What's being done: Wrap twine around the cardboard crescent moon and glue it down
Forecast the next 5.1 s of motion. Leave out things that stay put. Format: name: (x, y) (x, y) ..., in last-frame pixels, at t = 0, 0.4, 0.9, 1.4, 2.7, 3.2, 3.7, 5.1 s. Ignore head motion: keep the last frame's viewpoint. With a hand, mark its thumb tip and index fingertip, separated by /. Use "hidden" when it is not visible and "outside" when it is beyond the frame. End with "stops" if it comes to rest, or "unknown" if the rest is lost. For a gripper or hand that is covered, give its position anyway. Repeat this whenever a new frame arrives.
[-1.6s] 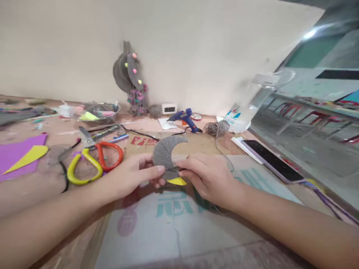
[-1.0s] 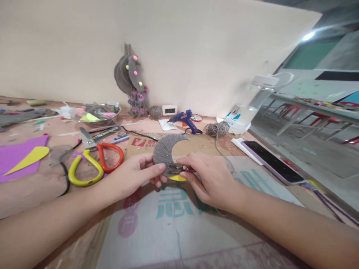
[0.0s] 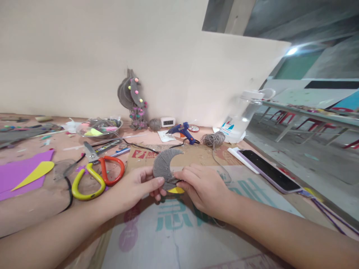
twine-wrapped cardboard crescent moon: (163, 167) (162, 168) (162, 166) (158, 166) (166, 176) (167, 173) (165, 174) (167, 170)
small metal thread snips: (179, 182) (178, 181) (185, 180) (179, 199) (186, 186) (185, 185) (185, 187) (180, 184)
left hand: (166, 179)/(167, 183) (166, 178)/(168, 184) (165, 176)/(167, 184) (169, 179)/(163, 179) (167, 179)/(165, 187) (168, 185)/(170, 181) (166, 178)/(161, 187) (174, 196)/(173, 202)
right hand: (180, 182)/(175, 179) (181, 181)/(175, 179) (178, 191)/(176, 173) (180, 193)/(178, 197) (175, 189)/(177, 193) (178, 188)/(177, 190) (177, 189)/(175, 190) (174, 186)/(174, 178)

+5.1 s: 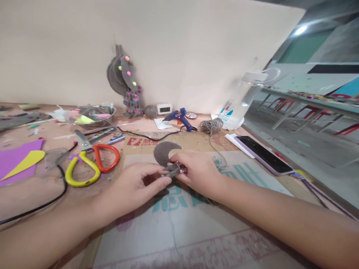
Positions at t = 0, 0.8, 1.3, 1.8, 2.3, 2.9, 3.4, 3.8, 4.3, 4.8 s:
twine-wrapped cardboard crescent moon: (163, 155) (178, 139) (173, 143) (160, 158) (160, 157) (160, 157) (166, 167) (164, 162) (157, 154) (158, 154)
small metal thread snips: (177, 169) (193, 142) (191, 148) (182, 168) (183, 168) (183, 168) (181, 161) (181, 160) (177, 162) (175, 165)
left hand: (170, 180)/(170, 186) (169, 200)/(181, 196) (160, 161)/(164, 164) (163, 166)/(159, 171) (163, 168)/(159, 176) (162, 169)/(167, 171) (167, 179)/(174, 175) (166, 173)/(170, 174) (161, 165)/(159, 173) (162, 166)/(161, 174)
right hand: (170, 170)/(171, 163) (184, 140)/(184, 149) (180, 146)/(182, 155) (168, 170)/(170, 174) (170, 170)/(169, 173) (171, 171)/(171, 174) (169, 166)/(175, 175) (172, 164)/(172, 167) (179, 163)/(176, 160) (177, 165)/(174, 161)

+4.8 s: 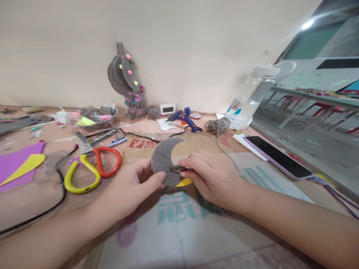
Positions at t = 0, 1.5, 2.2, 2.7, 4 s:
twine-wrapped cardboard crescent moon: (162, 158) (163, 160) (164, 162) (171, 164) (169, 162)
small metal thread snips: (181, 170) (181, 172) (186, 167) (193, 175) (193, 170)
left hand: (168, 173)/(166, 181) (168, 174)/(169, 179) (169, 175)/(171, 179) (170, 173)/(168, 183) (170, 178)/(171, 189)
right hand: (183, 171)/(180, 166) (184, 174)/(178, 167) (185, 171)/(179, 163) (179, 178)/(186, 182) (177, 171)/(182, 181)

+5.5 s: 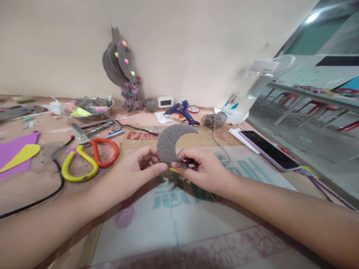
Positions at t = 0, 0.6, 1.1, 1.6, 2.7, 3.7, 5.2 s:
twine-wrapped cardboard crescent moon: (167, 144) (164, 146) (152, 142) (149, 175) (159, 142) (147, 138) (146, 137)
small metal thread snips: (188, 164) (179, 182) (195, 146) (184, 154) (185, 159) (188, 142) (188, 142)
left hand: (167, 164)/(169, 161) (164, 156)/(173, 157) (157, 152)/(161, 150) (163, 165)/(163, 163) (164, 157)/(156, 173) (160, 153)/(155, 161) (149, 141)/(147, 152)
right hand: (176, 167)/(180, 169) (180, 175)/(167, 171) (184, 146)/(179, 147) (170, 160)/(171, 163) (170, 164)/(173, 171) (177, 154)/(175, 143) unknown

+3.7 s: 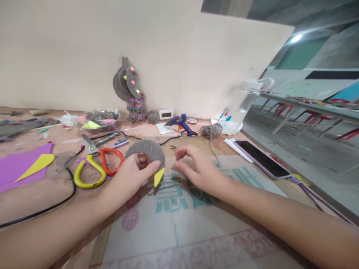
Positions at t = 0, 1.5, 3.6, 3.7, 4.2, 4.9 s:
twine-wrapped cardboard crescent moon: (151, 149) (150, 148) (156, 155) (156, 155) (149, 149) (147, 147)
blue hot glue gun: (179, 123) (179, 123) (189, 118) (191, 115) (209, 129) (202, 149)
left hand: (161, 162)/(157, 169) (152, 152)/(150, 162) (157, 158)/(150, 163) (155, 157)/(150, 162) (154, 153)/(151, 157) (157, 152)/(150, 155)

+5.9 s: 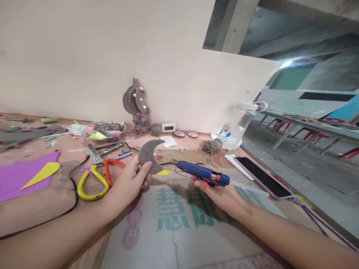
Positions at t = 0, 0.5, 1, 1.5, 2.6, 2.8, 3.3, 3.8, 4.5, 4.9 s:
twine-wrapped cardboard crescent moon: (146, 156) (147, 157) (147, 156) (147, 157) (148, 157) (149, 158) (150, 158) (149, 158) (153, 162) (154, 165)
blue hot glue gun: (203, 173) (197, 177) (196, 178) (196, 177) (197, 171) (212, 156) (187, 132) (180, 136) (181, 139) (181, 139)
left hand: (153, 163)/(151, 169) (153, 164)/(150, 170) (153, 164)/(151, 169) (154, 163)/(152, 168) (154, 164)/(151, 169) (155, 163)/(152, 168) (156, 163)/(153, 169) (156, 163)/(153, 168) (158, 168)/(155, 175) (159, 170)/(157, 176)
right hand: (195, 179)/(195, 179) (190, 184)/(194, 185) (189, 184)/(193, 185) (188, 184)/(193, 186) (191, 177)/(193, 179) (205, 162)/(203, 171) (185, 138)/(188, 139) (182, 145)/(184, 136) (175, 179)/(169, 165) (175, 177)/(175, 180)

